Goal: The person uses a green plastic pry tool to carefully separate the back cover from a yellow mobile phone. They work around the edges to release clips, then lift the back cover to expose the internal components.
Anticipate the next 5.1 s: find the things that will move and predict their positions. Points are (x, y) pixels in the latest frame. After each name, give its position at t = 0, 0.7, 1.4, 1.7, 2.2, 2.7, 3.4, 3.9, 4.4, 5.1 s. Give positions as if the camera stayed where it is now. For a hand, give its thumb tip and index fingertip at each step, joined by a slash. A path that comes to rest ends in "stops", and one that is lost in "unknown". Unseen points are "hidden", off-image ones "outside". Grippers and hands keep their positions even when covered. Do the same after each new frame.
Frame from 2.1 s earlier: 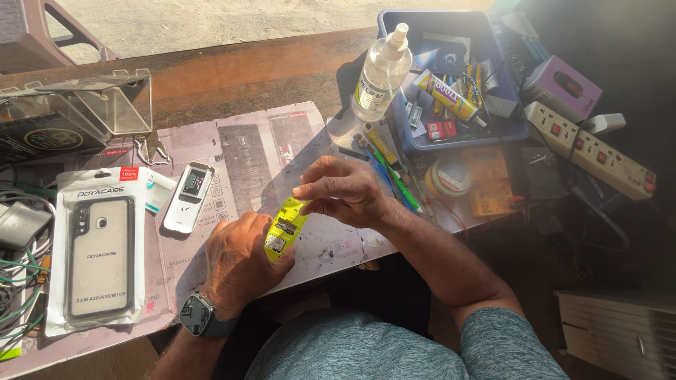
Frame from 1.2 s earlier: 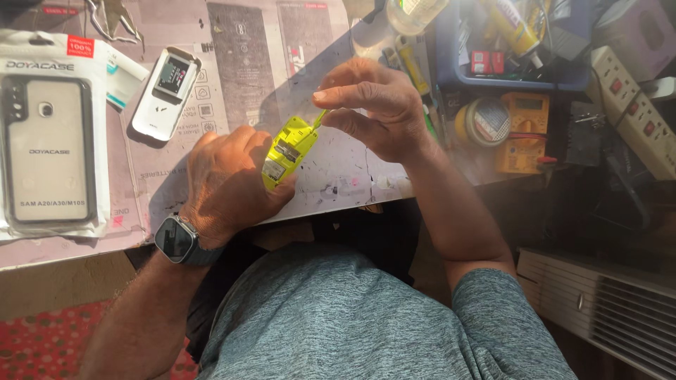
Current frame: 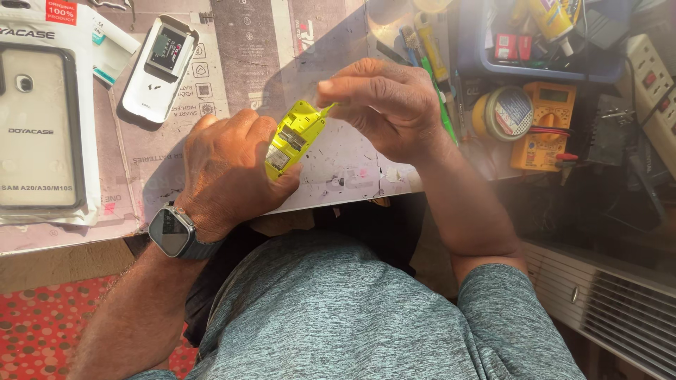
yellow mobile phone: (294, 139) (293, 140) (291, 139) (292, 142) (285, 154) (285, 154) (301, 144) (299, 95) (300, 81) (298, 90)
green screwdriver: (327, 110) (328, 110) (332, 107) (317, 119) (351, 84) (383, 61) (397, 92) stops
left hand: (295, 165)/(270, 143) (295, 164)/(269, 145) (306, 150)/(277, 129) (297, 142)/(282, 139) (156, 104)/(150, 108) (237, 141)/(199, 113) (299, 169)/(278, 137) (294, 109)/(282, 69) (290, 85)/(280, 74) (300, 109)/(279, 81)
right hand: (329, 117)/(322, 93) (328, 119)/(323, 95) (337, 112)/(342, 80) (329, 128)/(335, 94) (363, 80)/(384, 45) (392, 57)/(420, 32) (348, 152)/(352, 112) (290, 126)/(274, 45) (321, 115)/(272, 51) (316, 121)/(275, 62)

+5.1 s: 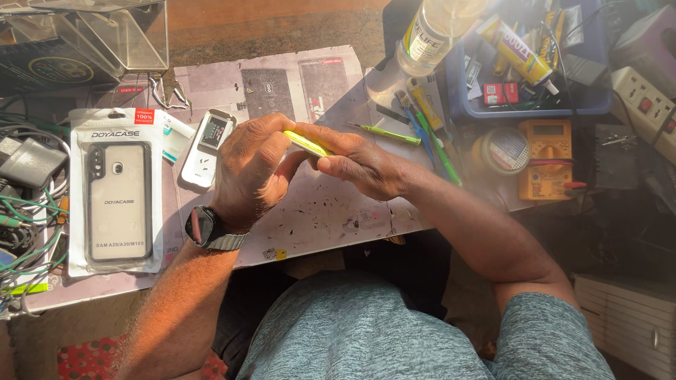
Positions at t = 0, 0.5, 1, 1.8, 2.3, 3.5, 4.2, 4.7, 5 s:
yellow mobile phone: (307, 144) (309, 150) (306, 148) (306, 147) (311, 151) (313, 143) (315, 156) (321, 159) (321, 162)
left hand: (311, 157)/(288, 139) (309, 157)/(287, 145) (310, 158)/(287, 142) (313, 156)/(292, 142) (315, 152)/(293, 145) (311, 153)/(290, 133) (312, 160)/(299, 154) (310, 165)/(302, 165) (307, 168)/(303, 170)
right hand: (319, 165)/(293, 125) (317, 169)/(293, 132) (316, 168)/(292, 131) (320, 168)/(294, 131) (317, 171)/(292, 130) (320, 163)/(296, 121) (318, 182)/(292, 134) (318, 187)/(292, 136) (321, 191)/(292, 139)

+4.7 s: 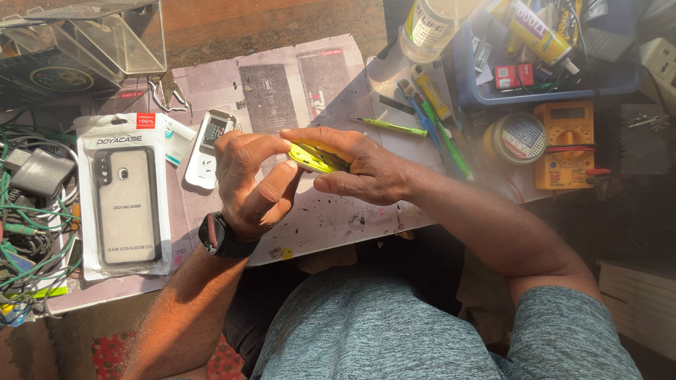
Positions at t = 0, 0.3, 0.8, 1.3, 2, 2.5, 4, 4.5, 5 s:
yellow mobile phone: (315, 158) (316, 161) (313, 166) (307, 170) (317, 167) (316, 169) (303, 153) (306, 159) (313, 151)
left hand: (305, 165)/(293, 167) (302, 168)/(294, 172) (310, 168)/(291, 169) (313, 172)/(287, 168) (323, 174)/(302, 163) (343, 194)/(310, 175) (300, 175)/(282, 129) (320, 185)/(290, 154) (308, 191)/(293, 150)
right hand: (313, 189)/(285, 136) (316, 192)/(285, 139) (312, 194)/(289, 148) (308, 191)/(290, 152) (325, 162)/(292, 140) (326, 163)/(294, 141) (309, 192)/(289, 117) (309, 197)/(289, 134) (317, 191)/(296, 121)

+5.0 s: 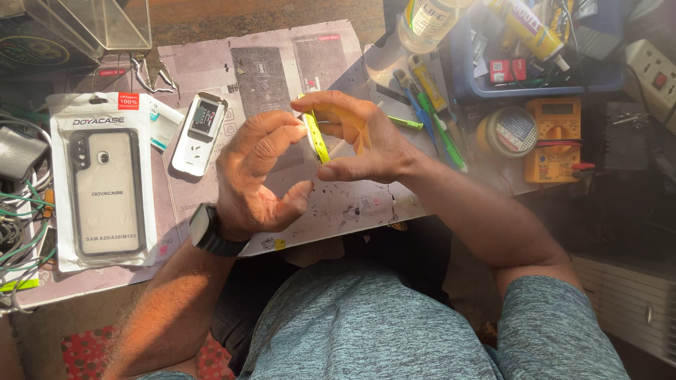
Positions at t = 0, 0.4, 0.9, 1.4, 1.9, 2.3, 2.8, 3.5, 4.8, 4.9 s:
yellow mobile phone: (316, 136) (313, 122) (315, 115) (318, 115) (322, 116) (320, 119) (320, 124) (319, 124) (290, 116) (295, 122)
left hand: (310, 177)/(298, 134) (294, 167)/(298, 123) (294, 163)/(300, 125) (296, 159)/(305, 130) (298, 160)/(306, 132) (302, 167)/(306, 136) (302, 170)/(307, 148) (299, 169)/(305, 157) (277, 108)/(262, 86) (280, 106)/(268, 88)
right hand: (319, 178)/(296, 105) (313, 178)/(305, 93) (313, 171)/(307, 88) (312, 169)/(310, 87) (314, 170)/(311, 89) (316, 175)/(307, 95) (317, 179)/(306, 101) (319, 178)/(304, 104) (303, 170)/(295, 115) (307, 141)/(307, 100)

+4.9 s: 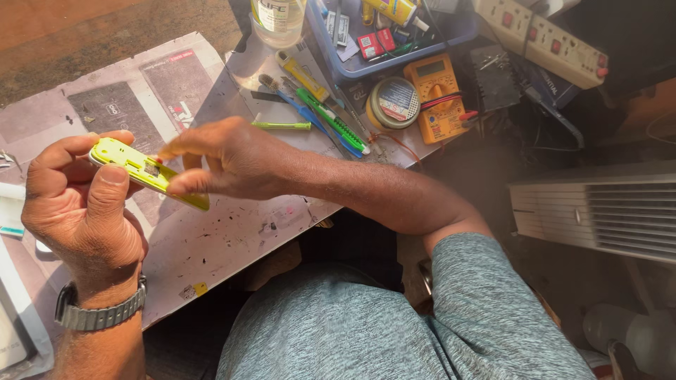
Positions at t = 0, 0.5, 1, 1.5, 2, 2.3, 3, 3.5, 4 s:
yellow mobile phone: (148, 172) (196, 171) (201, 172) (200, 173) (201, 175) (202, 174) (215, 177) (240, 165) (190, 176)
left hand: (119, 162)/(99, 147) (174, 157)/(160, 138) (181, 155)/(164, 131) (182, 155)/(166, 134) (183, 155)/(166, 136) (184, 156)/(166, 133) (196, 154)/(185, 138) (214, 143)/(203, 130) (180, 159)/(157, 134)
right hand: (175, 186)/(159, 144) (351, 97)/(344, 89) (350, 104)/(340, 97) (346, 107)/(345, 97) (343, 119)/(336, 102) (331, 131)/(332, 110) (346, 131)/(347, 111) (285, 152)/(302, 139) (255, 144)/(271, 134)

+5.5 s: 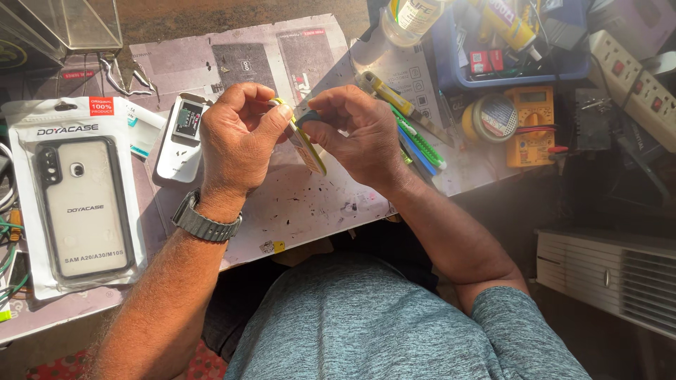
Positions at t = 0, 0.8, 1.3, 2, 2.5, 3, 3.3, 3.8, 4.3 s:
small green plastic pry tool: (307, 118) (308, 116) (305, 118) (308, 134) (313, 144) (314, 138) (310, 134) (305, 136) (300, 137)
left hand: (286, 108)/(277, 100) (291, 111)/(276, 100) (292, 111)/(274, 103) (284, 107)/(270, 107) (284, 107)/(271, 108) (286, 109)/(271, 110) stops
right hand: (306, 129)/(313, 107) (306, 124)/(311, 105) (302, 126)/(307, 109) (309, 140)/(314, 127) (313, 148)/(316, 139) (315, 144)/(321, 131) (312, 139)/(318, 129) (305, 142)/(310, 133) (303, 144)/(307, 133)

